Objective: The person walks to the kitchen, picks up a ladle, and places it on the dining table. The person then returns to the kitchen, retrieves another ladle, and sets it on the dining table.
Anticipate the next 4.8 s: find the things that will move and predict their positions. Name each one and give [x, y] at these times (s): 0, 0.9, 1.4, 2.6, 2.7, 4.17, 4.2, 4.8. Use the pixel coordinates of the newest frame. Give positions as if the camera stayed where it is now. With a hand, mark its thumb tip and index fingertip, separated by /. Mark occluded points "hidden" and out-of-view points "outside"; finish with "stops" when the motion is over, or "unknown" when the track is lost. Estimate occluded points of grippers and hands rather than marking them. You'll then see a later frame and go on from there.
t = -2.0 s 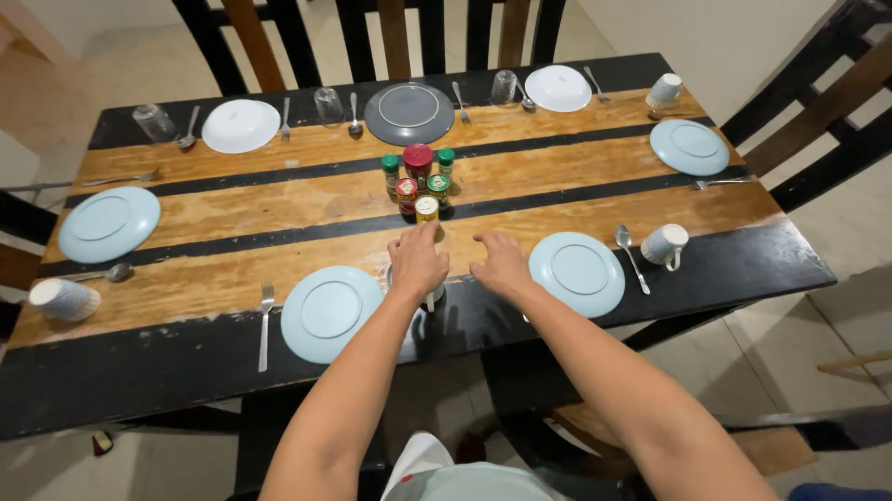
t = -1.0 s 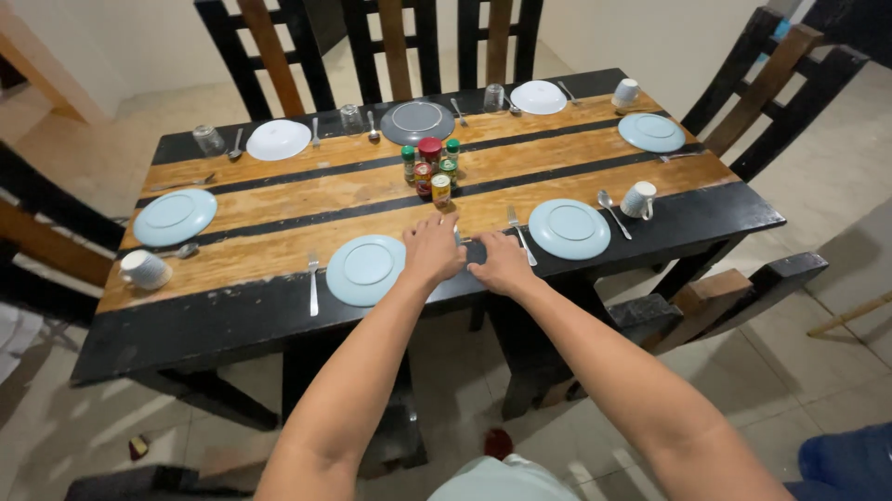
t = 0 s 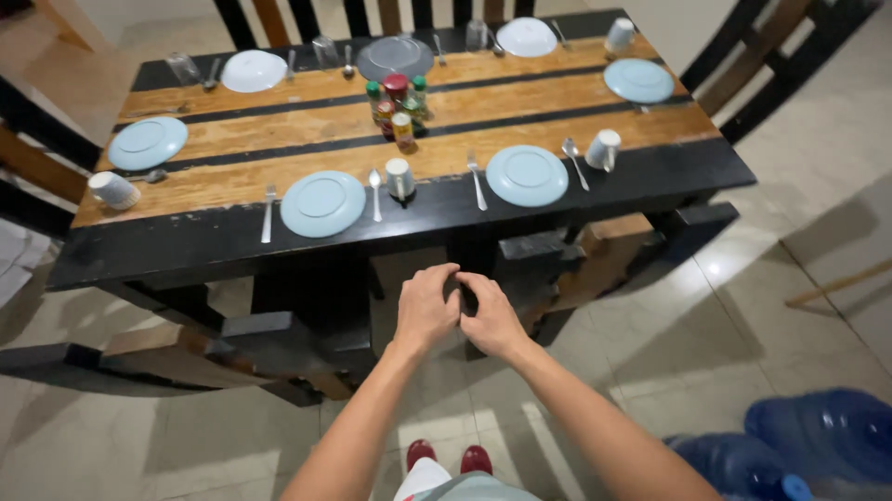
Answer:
left hand: [455, 289]/[455, 267] [699, 368]/[717, 359] [743, 341]/[763, 336] outside outside outside outside outside
right hand: [462, 309]/[460, 275] [703, 376]/[710, 366] [746, 350]/[752, 344] outside outside outside outside outside

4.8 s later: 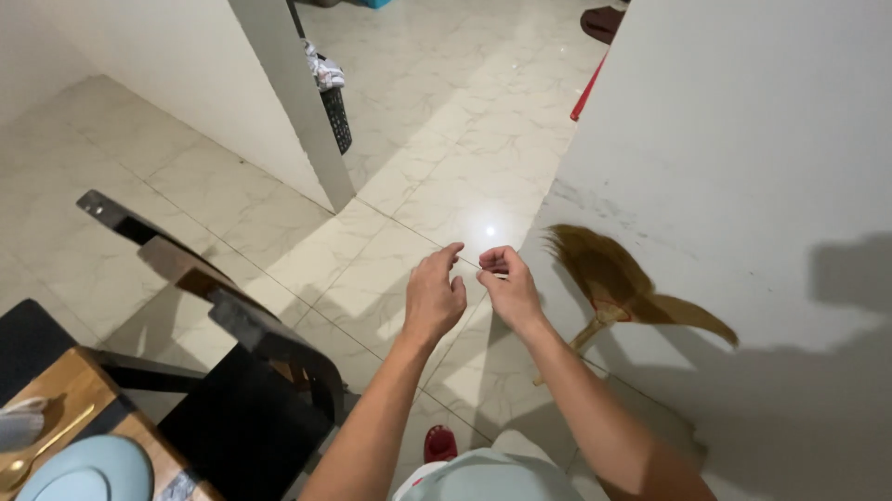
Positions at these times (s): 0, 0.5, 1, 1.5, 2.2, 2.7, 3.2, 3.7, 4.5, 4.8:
left hand: [455, 280]/[458, 245] [449, 222]/[448, 188] [432, 186]/[430, 155] [398, 119]/[399, 90] [388, 66]/[389, 42] [417, 22]/outside outside outside outside outside
right hand: [481, 273]/[485, 262] [469, 213]/[472, 203] [455, 174]/[457, 165] [422, 114]/[426, 107] [410, 67]/[413, 62] [434, 24]/[437, 20] outside outside outside outside

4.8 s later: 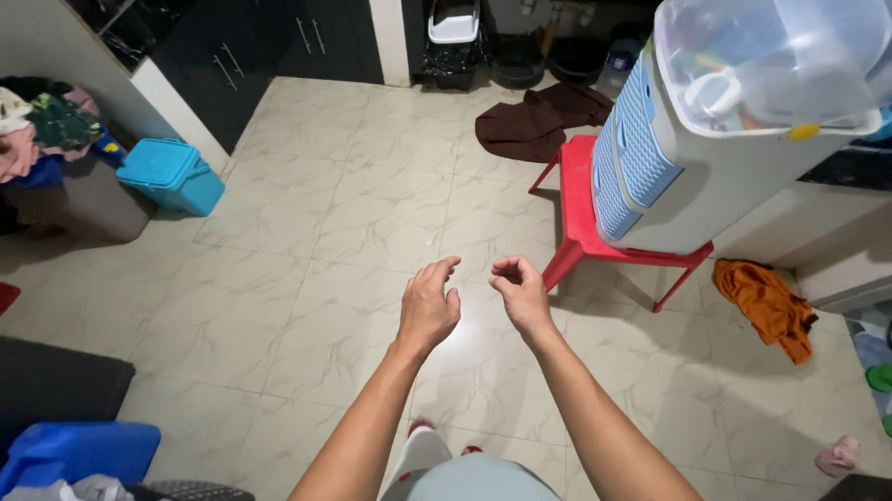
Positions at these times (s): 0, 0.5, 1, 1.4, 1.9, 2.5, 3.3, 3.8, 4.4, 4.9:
left hand: [451, 292]/[456, 259] [439, 204]/[444, 175] [436, 142]/[444, 116] [446, 92]/[451, 66] [453, 43]/[455, 17] [424, 9]/outside outside outside outside outside
right hand: [492, 276]/[497, 268] [481, 201]/[485, 194] [482, 145]/[486, 140] [486, 97]/[490, 93] [484, 42]/[485, 38] [456, 15]/[454, 6] outside outside outside outside

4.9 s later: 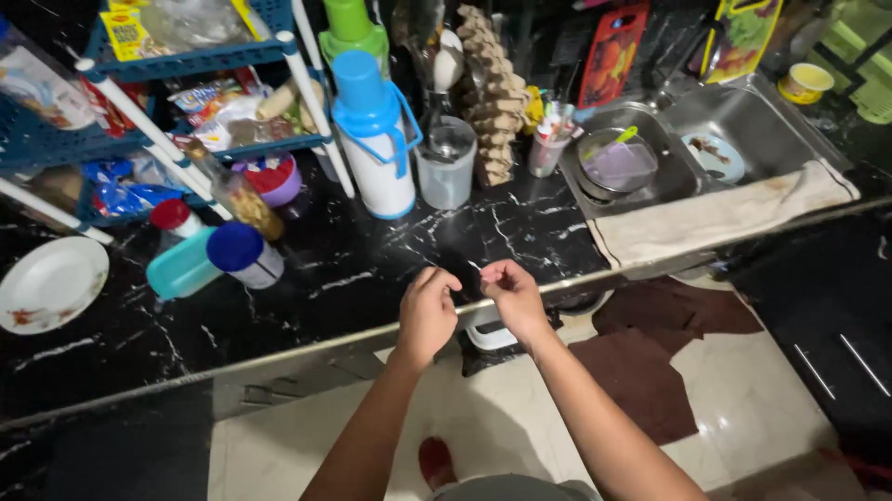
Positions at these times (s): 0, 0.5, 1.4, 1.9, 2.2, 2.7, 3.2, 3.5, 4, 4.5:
white ladle with pink patterned handle: [446, 68] [446, 68] [446, 68] [448, 67] [449, 66] [451, 65] [449, 31] [434, 34] [436, 52] [552, 153]
left hand: [443, 293]/[454, 284] [420, 248]/[429, 235] [451, 114]/[453, 88] [458, 91]/[448, 59] [456, 93]/[448, 58] [451, 90]/[442, 51] [458, 51]/[442, 16] [448, 51]/[424, 19] [414, 125]/[388, 90] [500, 177]/[511, 115]
right hand: [485, 286]/[484, 275] [461, 247]/[460, 238] [497, 170]/[494, 159] [506, 147]/[507, 136] [507, 154]/[507, 143] [507, 151]/[508, 140] [495, 142]/[493, 129] [485, 144]/[483, 132] [476, 104]/[471, 94] [585, 173]/[575, 164]

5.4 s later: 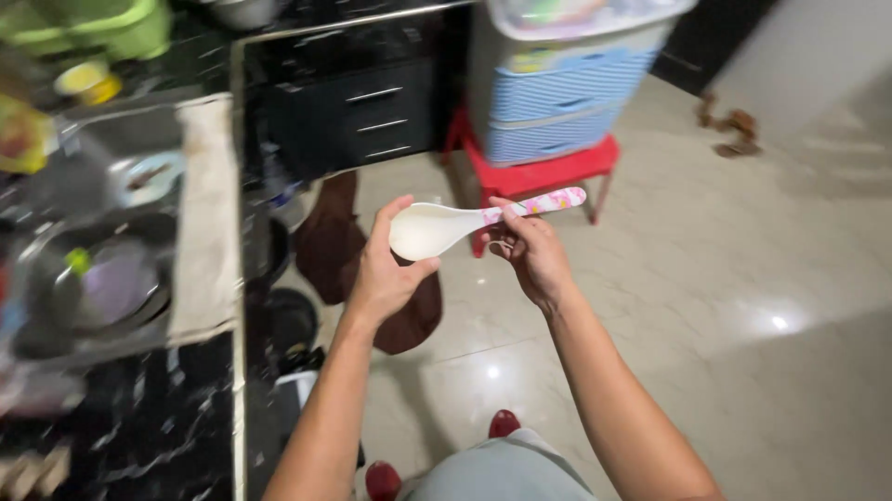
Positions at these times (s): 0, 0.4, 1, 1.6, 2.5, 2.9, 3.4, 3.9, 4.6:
white ladle with pink patterned handle: [471, 220] [641, 199] [768, 169] [830, 117] outside outside outside outside outside
left hand: [436, 261]/[410, 199] [586, 234]/[577, 167] [694, 193]/[708, 130] [752, 133]/[789, 80] outside outside outside outside outside
right hand: [511, 211]/[489, 202] [674, 203]/[647, 192] [794, 192]/[764, 183] [878, 181]/[855, 174] outside outside outside outside outside

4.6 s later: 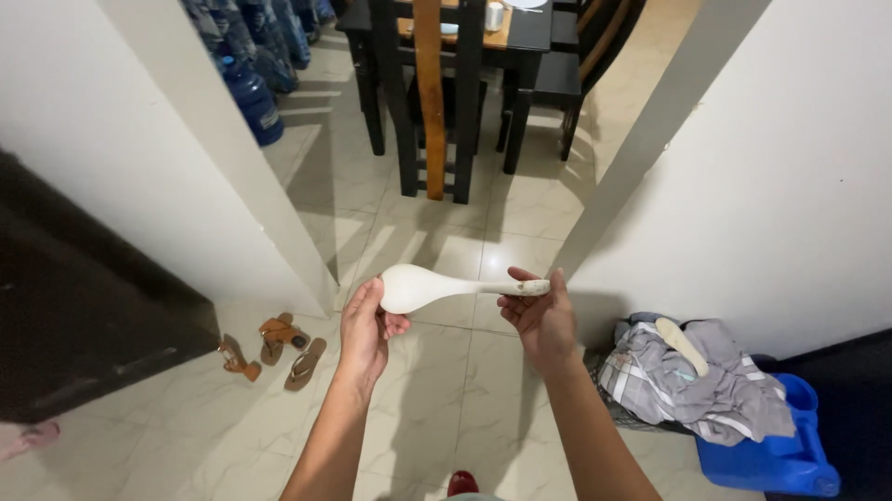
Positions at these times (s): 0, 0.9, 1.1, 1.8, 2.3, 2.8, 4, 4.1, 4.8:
white ladle with pink patterned handle: [457, 287] [409, 140] [390, 117] [363, 49] [346, 25] [297, 1] outside outside outside
left hand: [374, 281]/[392, 279] [347, 130]/[363, 140] [332, 109]/[347, 117] [310, 52]/[320, 58] [297, 32]/[307, 36] [251, 7]/[262, 13] outside outside outside
right hand: [561, 270]/[510, 272] [484, 133]/[456, 137] [456, 109]/[437, 114] [404, 34]/[394, 40] [385, 14]/[380, 16] outside outside outside outside

